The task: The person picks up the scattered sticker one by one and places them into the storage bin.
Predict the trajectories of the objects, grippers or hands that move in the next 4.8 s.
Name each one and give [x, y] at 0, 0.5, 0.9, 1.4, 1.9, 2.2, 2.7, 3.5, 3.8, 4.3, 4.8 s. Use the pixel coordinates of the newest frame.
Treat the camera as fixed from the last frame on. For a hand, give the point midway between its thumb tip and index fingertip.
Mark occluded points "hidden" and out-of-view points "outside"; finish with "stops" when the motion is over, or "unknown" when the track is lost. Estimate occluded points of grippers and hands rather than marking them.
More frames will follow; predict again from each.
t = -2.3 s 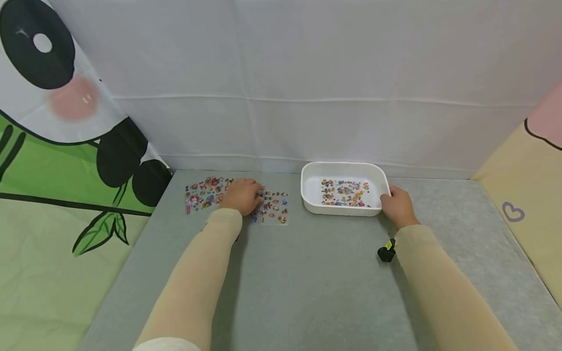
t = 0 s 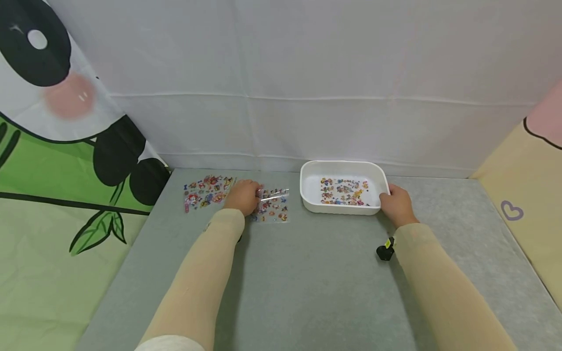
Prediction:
clear sticker sheet with small orange and blue figures: [271, 205] [278, 201] [278, 198] [277, 193] [274, 176] [282, 169] [296, 169] [322, 169] [327, 175] [328, 182] [338, 192]
left hand: [251, 198] [254, 195] [253, 195] [250, 191] [247, 178] [256, 175] [271, 178] [301, 182] [306, 184] [309, 187] [299, 182]

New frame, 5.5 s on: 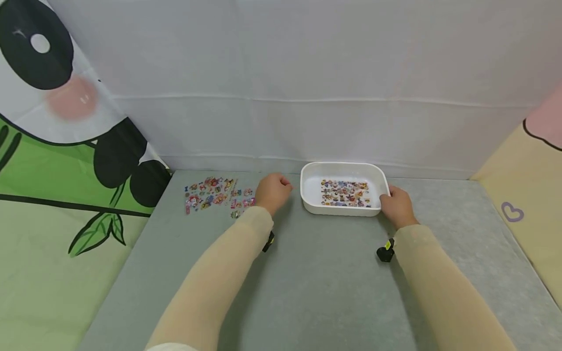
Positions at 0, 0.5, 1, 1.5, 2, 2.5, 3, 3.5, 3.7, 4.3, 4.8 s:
left hand: [284, 186] [249, 194] [210, 198] [206, 200] [226, 198] [231, 193] [234, 193] [239, 197] stops

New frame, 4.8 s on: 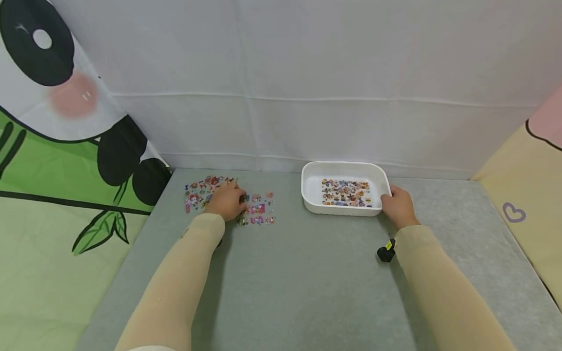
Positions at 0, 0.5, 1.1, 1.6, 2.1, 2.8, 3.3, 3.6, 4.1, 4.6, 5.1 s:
clear sticker sheet with pink figures: [256, 209] [256, 209] [257, 209] [257, 208] [257, 207] [256, 206] [262, 203] [264, 199] [270, 192] [284, 184] [301, 181]
left hand: [239, 199] [239, 199] [239, 199] [238, 200] [238, 201] [237, 199] [239, 198] [239, 200] [242, 193] [255, 187] [276, 187]

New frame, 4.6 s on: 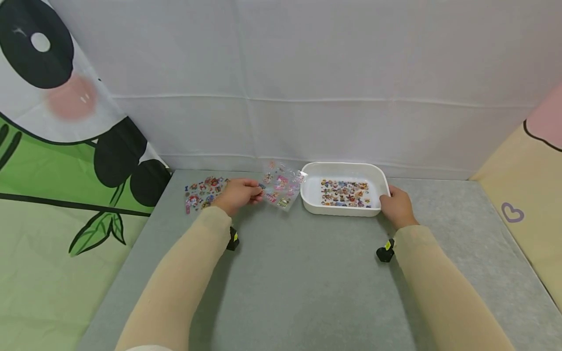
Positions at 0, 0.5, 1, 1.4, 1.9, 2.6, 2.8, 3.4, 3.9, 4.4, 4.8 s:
clear sticker sheet with pink figures: [283, 185] [300, 182] [322, 180] [333, 179] [332, 184] [345, 193] stops
left hand: [254, 188] [274, 187] [296, 186] [308, 187] [308, 189] [294, 183] [289, 185] [265, 190] [225, 196] [197, 194] [195, 191]

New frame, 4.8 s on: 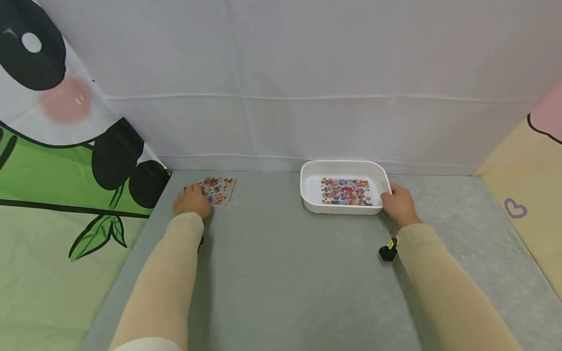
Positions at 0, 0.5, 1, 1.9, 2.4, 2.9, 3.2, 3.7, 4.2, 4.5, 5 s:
clear sticker sheet with multicolored cartoon characters: [203, 196] [209, 197] [209, 199] [211, 198] [210, 198] [210, 199] [213, 199] [217, 196] [220, 192] [227, 191] [246, 187]
left hand: [194, 192] [194, 193] [191, 194] [187, 197] [185, 197] [189, 201] [195, 199] [193, 194] [196, 193] [202, 191] [220, 188]

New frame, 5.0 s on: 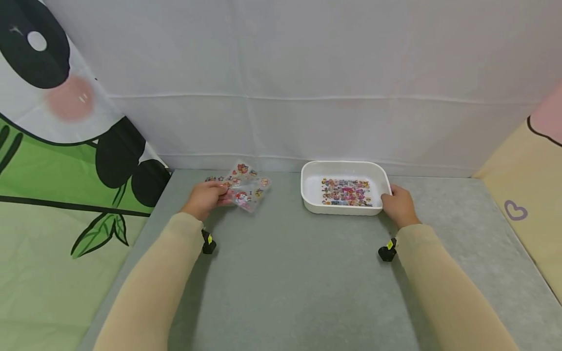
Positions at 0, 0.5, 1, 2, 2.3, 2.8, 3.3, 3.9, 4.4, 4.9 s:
clear sticker sheet with multicolored cartoon characters: [247, 186] [264, 183] [278, 179] [322, 177] [328, 179] [335, 182] [343, 192] stops
left hand: [221, 187] [239, 185] [256, 188] [300, 183] [305, 181] [316, 183] [300, 175] [275, 172] [234, 175] [198, 192]

